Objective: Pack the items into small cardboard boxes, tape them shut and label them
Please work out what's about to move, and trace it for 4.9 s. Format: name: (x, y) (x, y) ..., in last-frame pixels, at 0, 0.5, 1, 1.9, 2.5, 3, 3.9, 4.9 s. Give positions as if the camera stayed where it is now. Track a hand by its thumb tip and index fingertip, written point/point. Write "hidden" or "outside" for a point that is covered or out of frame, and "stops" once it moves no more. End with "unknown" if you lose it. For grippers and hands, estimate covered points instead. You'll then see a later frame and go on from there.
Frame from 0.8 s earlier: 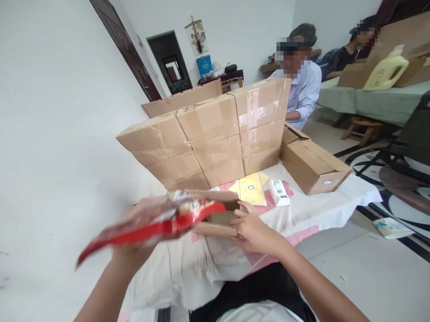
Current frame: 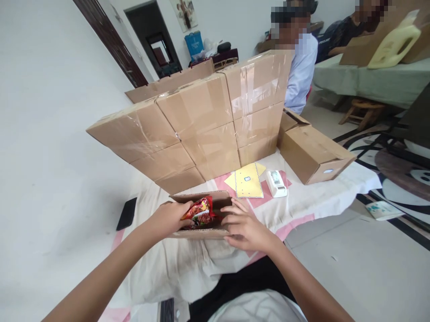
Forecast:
small long cardboard box: (200, 217) (208, 215) (201, 213) (202, 207) (203, 207) (203, 208) (197, 200) (197, 200)
red snack bag: (200, 212) (217, 215) (200, 205) stops
left hand: (193, 219)/(194, 210) (206, 217)/(212, 204) (179, 226)/(179, 216) (197, 220)/(195, 205) (211, 222)/(203, 202) (203, 225)/(204, 205) (282, 192)/(269, 170) (283, 194)/(269, 170)
right hand: (226, 239)/(231, 241) (252, 231)/(253, 212) (226, 234)/(222, 216) (221, 207)/(215, 199) (221, 207)/(216, 200) (270, 190)/(263, 192) (279, 180)/(279, 187) (278, 189)/(289, 196)

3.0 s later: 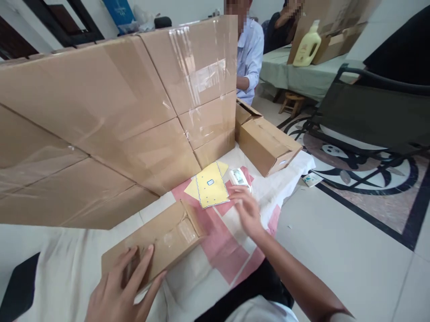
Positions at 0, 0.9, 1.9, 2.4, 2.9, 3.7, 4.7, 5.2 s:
small long cardboard box: (153, 246) (137, 242) stops
left hand: (155, 273)/(151, 246) (246, 190)/(232, 169) (248, 192)/(232, 169) (248, 191)/(232, 169) (247, 192)/(234, 169) (246, 189)/(235, 169) (247, 190)/(235, 170) (249, 193)/(235, 170)
right hand: (235, 199)/(228, 201) (243, 178)/(243, 185) (243, 189)/(254, 194) (245, 189)/(254, 199) (245, 187)/(255, 199) (243, 187)/(255, 199) (245, 187)/(257, 199) (248, 197)/(253, 200)

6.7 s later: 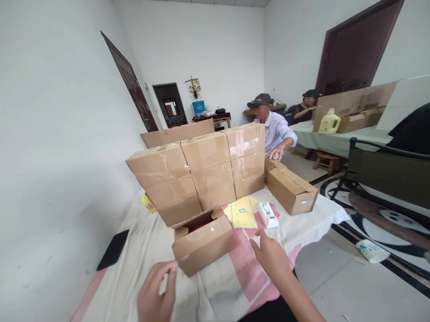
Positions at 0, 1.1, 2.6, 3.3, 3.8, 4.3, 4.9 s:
small long cardboard box: (203, 241) (202, 237) (201, 236) (201, 230) (199, 224) stops
left hand: (177, 269)/(180, 268) (180, 232)/(176, 239) (182, 230)/(180, 228) (181, 224)/(172, 223) (245, 222)/(242, 217) (236, 216)/(237, 216) (238, 219)/(240, 217)
right hand: (248, 242)/(249, 238) (200, 233)/(195, 224) (240, 211)/(244, 210) (234, 206)/(235, 208) (236, 204)/(237, 206) (239, 207)/(240, 209) (235, 209)/(237, 210)

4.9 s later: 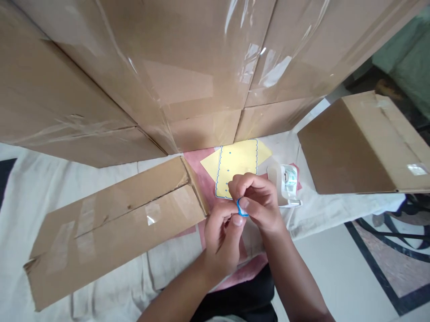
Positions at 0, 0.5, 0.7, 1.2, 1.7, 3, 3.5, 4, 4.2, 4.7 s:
small long cardboard box: (114, 231) (114, 231) (114, 231) (114, 231) (114, 231) (114, 231) (145, 234) (133, 246) (140, 239) (145, 237)
small blue-edged label sheet: (242, 209) (232, 207) (231, 206) (233, 206) (239, 210) (247, 163) stops
small white label sticker: hidden hidden hidden (233, 197) (249, 169) (291, 163) (226, 183) (195, 236) (198, 229) (198, 225)
left hand: (236, 217)/(243, 215) (230, 214)/(236, 215) (231, 212)/(238, 213) (230, 211)/(236, 214) (247, 210)/(238, 222) (265, 155)/(253, 149) (111, 192)/(121, 194) (111, 204)/(108, 219) (119, 202)/(117, 212) (124, 201)/(120, 210)
right hand: (235, 200)/(239, 199) (231, 216)/(228, 206) (234, 206)/(229, 205) (237, 194)/(234, 200) (260, 165)/(254, 174) (306, 164)/(287, 166) (231, 178)/(225, 183) (204, 230)/(191, 236) (201, 230)/(188, 227) (198, 227)/(202, 215)

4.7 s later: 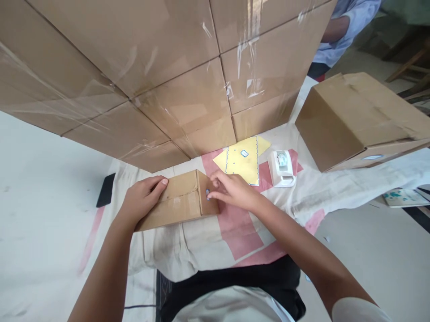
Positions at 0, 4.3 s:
small long cardboard box: (178, 199) (343, 111)
left hand: (166, 180)/(165, 189) (105, 153)/(106, 146)
right hand: (208, 195)/(210, 187) (88, 145)/(95, 141)

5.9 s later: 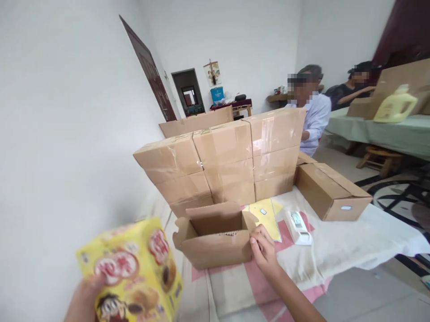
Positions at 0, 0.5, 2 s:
small open cardboard box: (215, 237) (219, 238) (211, 251)
yellow snack box: (131, 273) (188, 202) (226, 243)
left hand: (107, 253)/(114, 250) (181, 206)/(169, 193) (211, 257)/(224, 240)
right hand: (253, 238)/(250, 245) (256, 242)/(251, 241) (254, 247)/(247, 239)

